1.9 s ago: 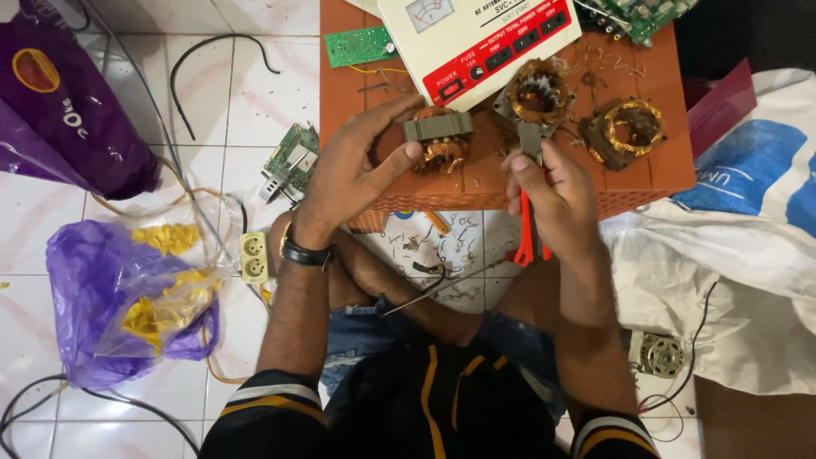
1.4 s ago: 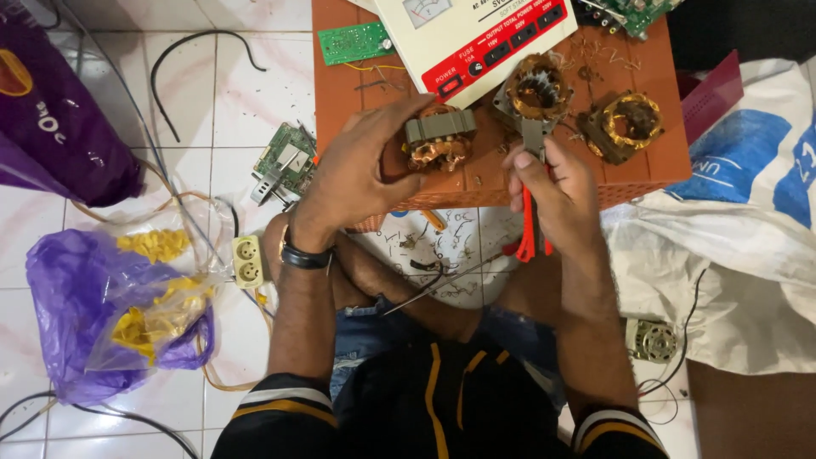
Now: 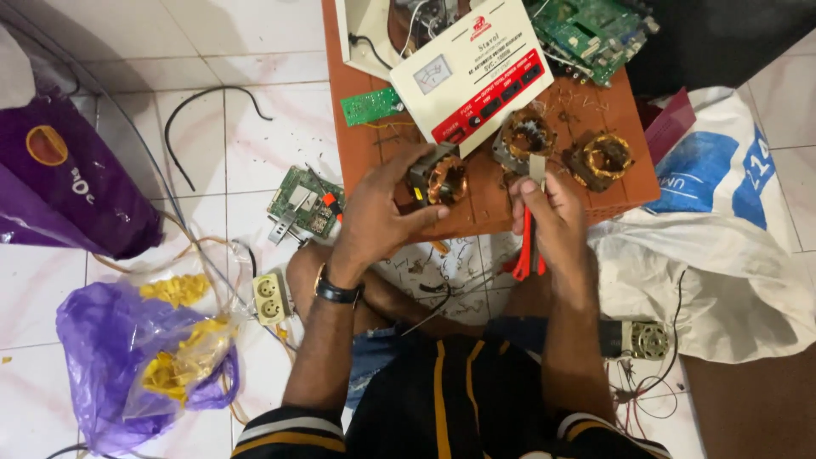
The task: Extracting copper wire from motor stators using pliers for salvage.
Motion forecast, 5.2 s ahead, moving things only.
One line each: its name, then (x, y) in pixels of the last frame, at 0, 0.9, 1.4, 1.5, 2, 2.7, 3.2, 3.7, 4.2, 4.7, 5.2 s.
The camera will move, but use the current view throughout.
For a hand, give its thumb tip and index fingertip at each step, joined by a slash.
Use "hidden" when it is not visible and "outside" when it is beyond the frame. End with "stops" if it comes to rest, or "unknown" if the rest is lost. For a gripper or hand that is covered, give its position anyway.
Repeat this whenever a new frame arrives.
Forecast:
red-handled pliers: (532, 217) (533, 218) (501, 235) (495, 238) (479, 229) stops
left hand: (452, 217)/(433, 146) (448, 208)/(427, 142) (433, 172)/(423, 138) (433, 173)/(423, 140) (430, 169)/(421, 141) stops
right hand: (529, 182)/(517, 190) (517, 195)/(514, 190) (491, 215)/(491, 197) (478, 217)/(478, 202) (461, 216)/(462, 199) (455, 213)/(460, 201) (451, 212)/(458, 203) (451, 211)/(457, 204) stops

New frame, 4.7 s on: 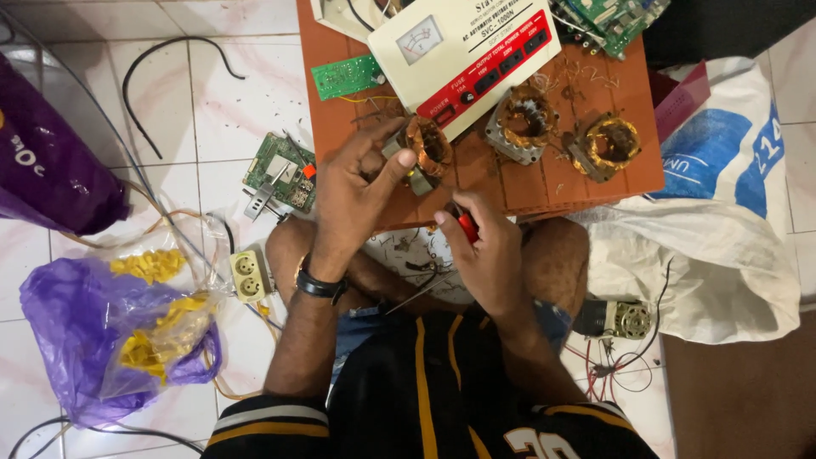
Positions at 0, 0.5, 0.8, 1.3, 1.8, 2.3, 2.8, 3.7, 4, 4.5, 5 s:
red-handled pliers: (465, 226) (465, 224) (470, 222) (468, 221) (468, 219) (470, 222) (479, 207) (476, 208) (471, 213) stops
right hand: (440, 210)/(448, 199) (441, 209)/(446, 202) (443, 207)/(453, 197) (446, 209)/(450, 201) (451, 209)/(452, 182) (453, 215)/(449, 182) (443, 184)/(440, 182) (457, 182)/(454, 191) (446, 185)/(448, 197) (449, 185)/(449, 197) (446, 182)/(454, 206)

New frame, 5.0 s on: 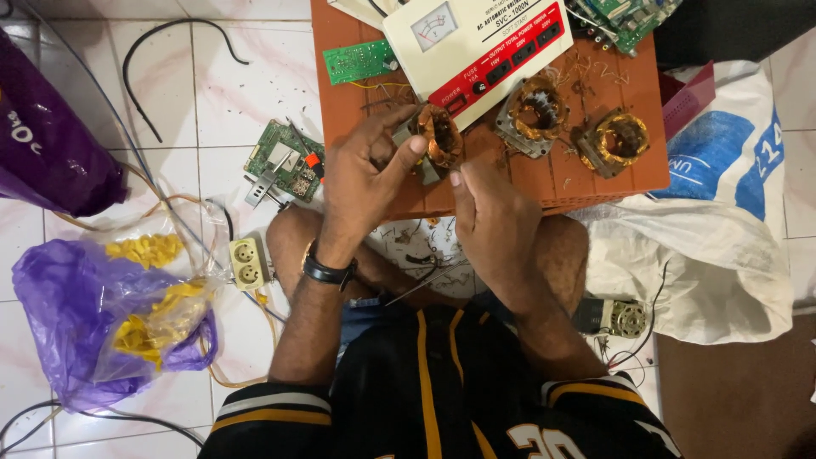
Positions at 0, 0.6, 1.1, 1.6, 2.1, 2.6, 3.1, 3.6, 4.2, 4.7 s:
red-handled pliers: (479, 200) (479, 203) (479, 202) (477, 203) (475, 217) (475, 213) (488, 177) (484, 170) (488, 154) (486, 156)
right hand: (456, 167)/(462, 193) (453, 172)/(468, 208) (458, 170)/(462, 198) (461, 171)/(455, 197) (456, 175)/(454, 199) (447, 168)/(449, 191) (443, 155)/(456, 175) (443, 142)/(470, 160) (454, 147)/(457, 151) (445, 144)/(444, 143)

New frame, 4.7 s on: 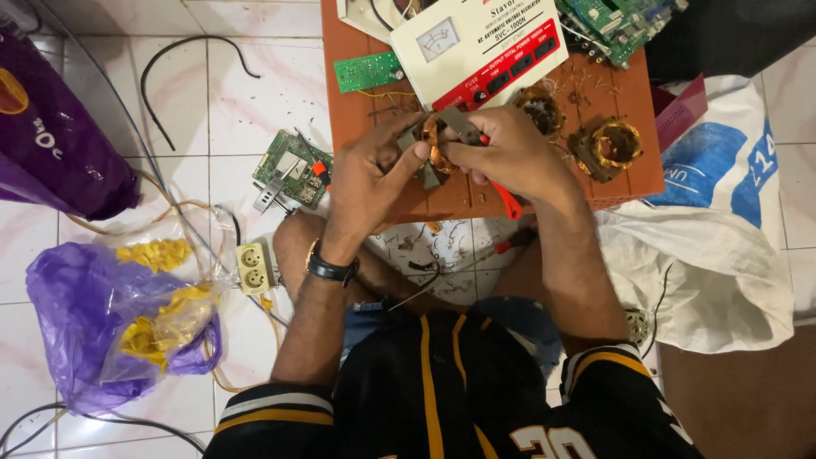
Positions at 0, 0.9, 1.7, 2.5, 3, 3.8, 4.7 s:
red-handled pliers: (488, 163) (487, 166) (482, 171) (472, 211) (470, 220) (477, 233) (448, 319)
right hand: (449, 152)/(448, 151) (448, 151)/(451, 151) (444, 145)/(442, 139) (437, 189)/(435, 176) (434, 201)/(430, 174) (445, 212)/(440, 175) (428, 296)/(428, 283)

